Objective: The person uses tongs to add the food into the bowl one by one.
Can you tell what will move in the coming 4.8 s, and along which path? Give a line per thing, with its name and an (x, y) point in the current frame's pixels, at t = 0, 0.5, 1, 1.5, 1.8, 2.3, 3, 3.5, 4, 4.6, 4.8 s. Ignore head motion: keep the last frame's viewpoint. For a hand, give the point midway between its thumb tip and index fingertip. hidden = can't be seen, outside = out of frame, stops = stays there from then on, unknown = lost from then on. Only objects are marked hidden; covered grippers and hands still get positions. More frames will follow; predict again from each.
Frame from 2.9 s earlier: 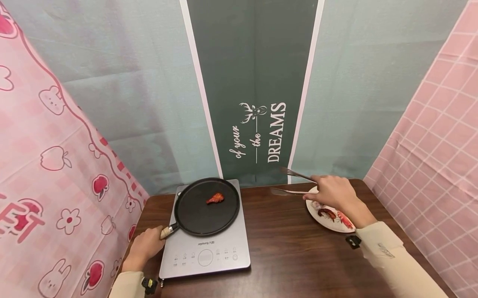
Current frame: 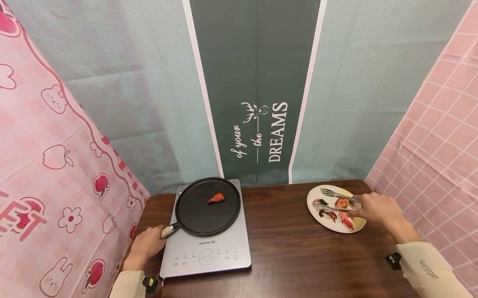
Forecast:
metal tongs: (341, 202) (342, 202) (340, 204) (340, 204) (340, 203) (340, 203) (337, 203) (335, 205) stops
right hand: (357, 208) (357, 208) (357, 211) (358, 214) (358, 213) (359, 213) (354, 214) (353, 215) stops

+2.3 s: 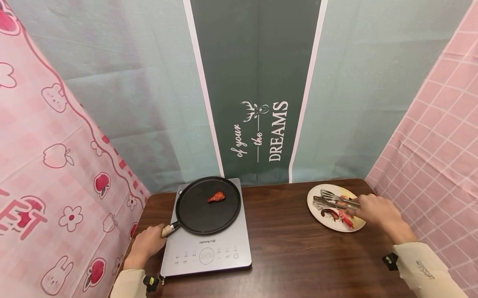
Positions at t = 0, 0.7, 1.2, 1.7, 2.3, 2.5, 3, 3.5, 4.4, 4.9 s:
metal tongs: (341, 202) (338, 202) (336, 204) (333, 205) (333, 206) (333, 205) (333, 203) (332, 200) (327, 192) (322, 189)
gray fish piece: (319, 202) (319, 202) (319, 202) (319, 202) (317, 203) (316, 202) (315, 201) (314, 198) (309, 191) (304, 187)
right hand: (360, 213) (354, 213) (353, 214) (352, 216) (353, 217) (352, 217) (351, 215) (351, 212) (343, 203) (337, 199)

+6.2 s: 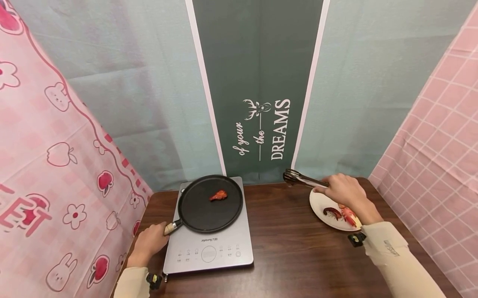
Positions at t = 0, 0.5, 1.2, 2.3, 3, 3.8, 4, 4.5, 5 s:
metal tongs: (308, 180) (300, 178) (292, 178) (279, 177) (269, 177) (256, 182) (254, 182) (248, 183) (242, 187)
gray fish piece: (290, 179) (283, 177) (274, 176) (261, 176) (252, 177) (238, 181) (236, 182) (231, 183) (225, 188)
right hand: (323, 189) (316, 187) (307, 184) (293, 183) (284, 184) (270, 189) (269, 190) (263, 191) (259, 196)

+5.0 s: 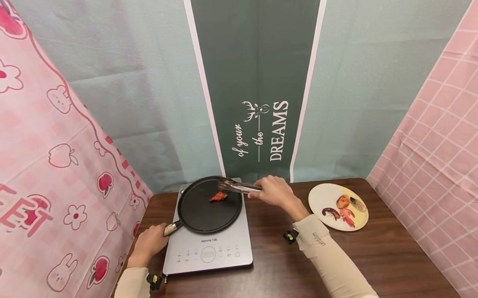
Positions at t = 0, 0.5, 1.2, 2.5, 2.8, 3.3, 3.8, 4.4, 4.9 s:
metal tongs: (241, 187) (236, 195) (234, 203) (239, 203) (241, 201) (243, 198) (248, 196) (258, 194) (269, 194)
gray fish piece: (225, 189) (220, 196) (219, 206) (224, 207) stops
right hand: (258, 196) (252, 202) (251, 211) (254, 211) (255, 211) (255, 204) (258, 200) (269, 199) (281, 199)

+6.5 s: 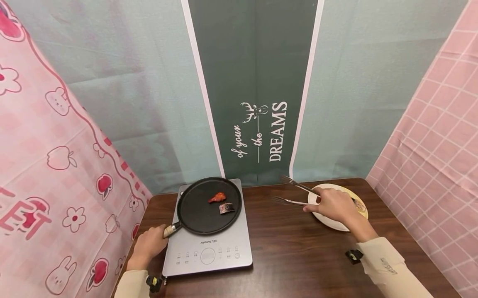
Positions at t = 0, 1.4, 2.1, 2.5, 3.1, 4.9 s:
metal tongs: (305, 195) (331, 198) (341, 202) (347, 206) (351, 211) (353, 215)
right hand: (314, 205) (341, 203) (355, 208) (363, 210) (370, 217) (373, 224)

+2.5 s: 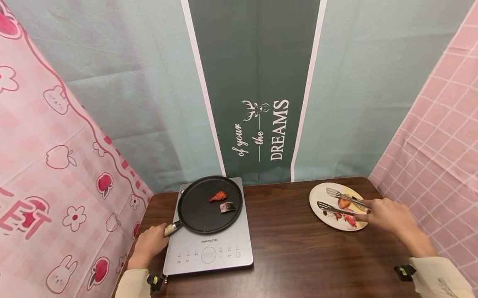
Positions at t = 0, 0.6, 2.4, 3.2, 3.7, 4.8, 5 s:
metal tongs: (349, 206) (353, 211) (355, 215) (355, 214) (353, 211) (350, 200) (349, 198)
dark curved octopus tentacle: (332, 213) (332, 213) (332, 213) (330, 209) (328, 205) (324, 193) (323, 191)
right hand: (365, 210) (372, 217) (376, 224) (376, 223) (375, 219) (369, 208) (367, 206)

